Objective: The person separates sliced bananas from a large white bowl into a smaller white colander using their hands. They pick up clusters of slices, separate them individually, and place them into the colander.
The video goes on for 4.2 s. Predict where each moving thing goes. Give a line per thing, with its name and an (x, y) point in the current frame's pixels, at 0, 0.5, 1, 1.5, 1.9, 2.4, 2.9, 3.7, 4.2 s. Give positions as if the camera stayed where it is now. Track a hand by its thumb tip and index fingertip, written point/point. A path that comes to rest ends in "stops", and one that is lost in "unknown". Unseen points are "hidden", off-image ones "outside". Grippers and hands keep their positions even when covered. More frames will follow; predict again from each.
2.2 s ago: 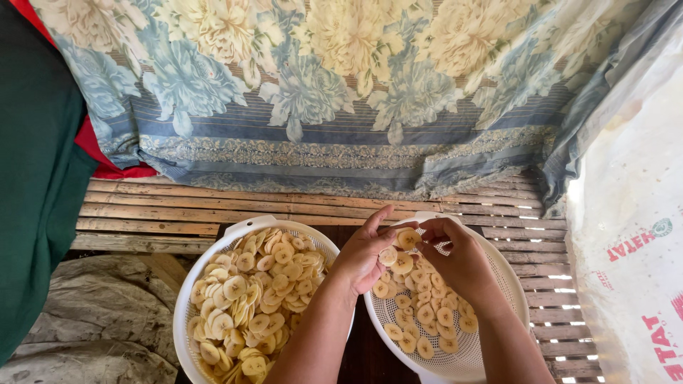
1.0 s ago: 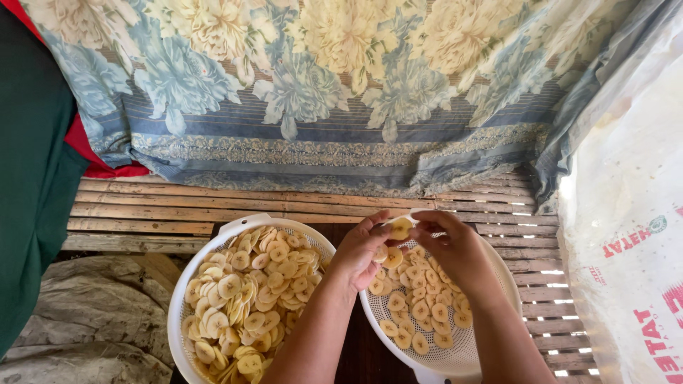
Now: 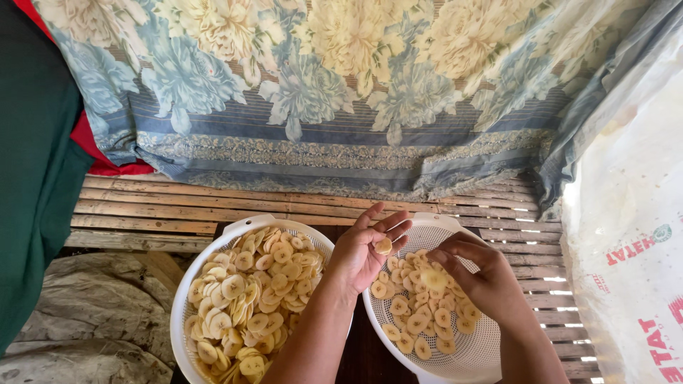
large bunch of banana slices: hidden hidden hidden hidden hidden (237, 278) (264, 271) (395, 232) (399, 236)
left hand: (383, 239)/(385, 204) (385, 232)/(382, 195) (387, 230)/(381, 189) (383, 224)/(374, 198) (269, 287)/(250, 274) (252, 296)/(245, 269) (262, 272)/(265, 238) (386, 227)/(389, 211) (397, 236)/(397, 213)
right hand: (433, 258)/(429, 251) (391, 254)/(391, 240) (420, 263)/(422, 257) (429, 248)/(425, 243) (430, 251)/(426, 245) (431, 252)/(427, 245) (395, 266)/(383, 259) (414, 236)/(409, 219) (425, 228)/(420, 213)

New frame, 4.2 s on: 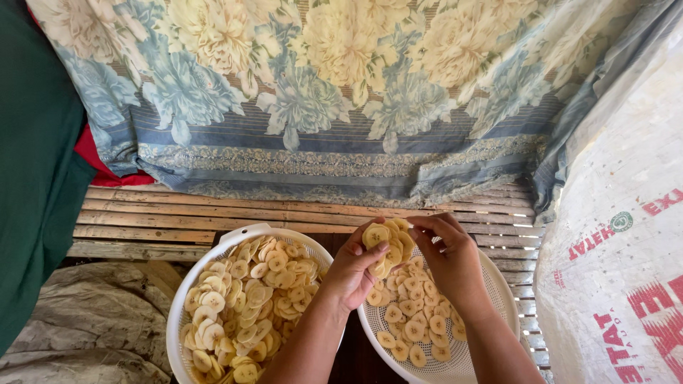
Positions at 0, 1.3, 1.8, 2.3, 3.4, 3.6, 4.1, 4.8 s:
large bunch of banana slices: (387, 244) (392, 272) (392, 276) (399, 267) (398, 267) (399, 266) (398, 269) (395, 258)
left hand: (385, 244)/(386, 222) (389, 255)/(405, 245) (390, 253)/(404, 251) (390, 251)/(407, 251) (397, 259)/(407, 248) (395, 253)/(406, 246) (395, 252)/(407, 249) (388, 244)/(394, 226)
right hand: (411, 236)/(407, 221) (403, 260)/(398, 244) (400, 260)/(395, 243) (420, 253)/(412, 235) (409, 246)/(403, 233) (419, 243)/(416, 230) (411, 247)/(408, 231) (428, 248)/(426, 236)

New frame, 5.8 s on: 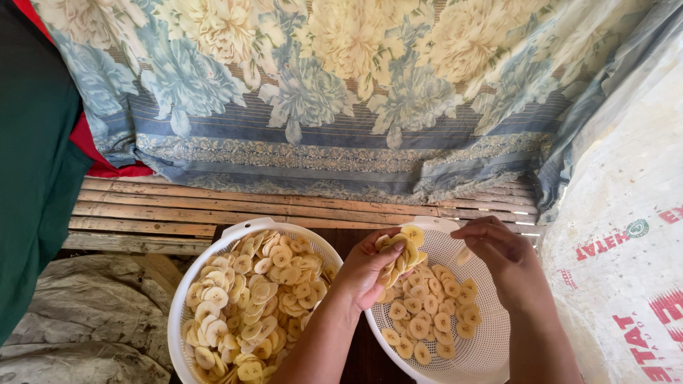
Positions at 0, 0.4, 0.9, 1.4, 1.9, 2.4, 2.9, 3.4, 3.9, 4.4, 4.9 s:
large bunch of banana slices: (399, 256) (402, 261) (403, 263) (405, 266) (402, 263) (403, 265) (403, 262) (406, 271) (407, 272) (412, 279) (412, 273)
banana slice: (412, 235) (429, 235) hidden hidden hidden hidden hidden hidden hidden hidden hidden
banana slice: hidden hidden hidden hidden (413, 236) (415, 239) (451, 264) hidden hidden hidden hidden
left hand: (400, 244)/(405, 233) (404, 247)/(412, 237) (399, 240)/(409, 241) (406, 245)/(414, 242) (401, 246)/(407, 244) (402, 247)/(409, 246) (401, 245)/(408, 233) (409, 259)/(416, 242) (409, 260)/(406, 231) (415, 272)/(398, 227) (416, 266)/(388, 211)
right hand: (464, 239)/(453, 232) (434, 240)/(429, 227) (429, 233)/(426, 226) (443, 235)/(439, 225) (460, 235)/(455, 227) (442, 240)/(440, 229) (460, 236)/(452, 237) (437, 241)/(430, 235) (467, 233)/(460, 233) (420, 248)/(416, 243) (420, 254)/(422, 246)

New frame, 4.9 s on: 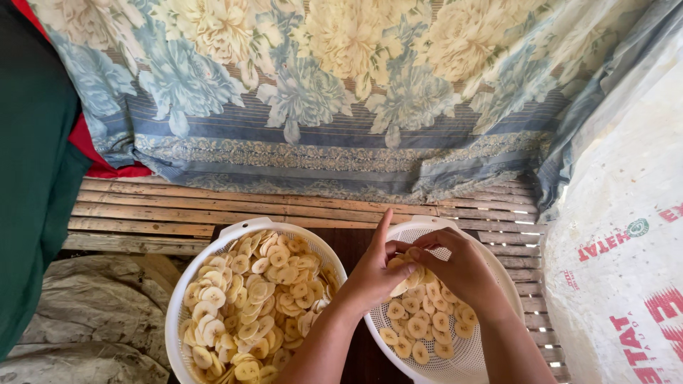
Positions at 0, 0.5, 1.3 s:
large bunch of banana slices: (409, 273) (391, 250) (387, 235)
left hand: (413, 266)/(385, 211) (384, 235)/(385, 219) (358, 224)/(386, 215)
right hand: (417, 254)/(419, 246) (452, 239)/(453, 237) (386, 264)/(382, 244)

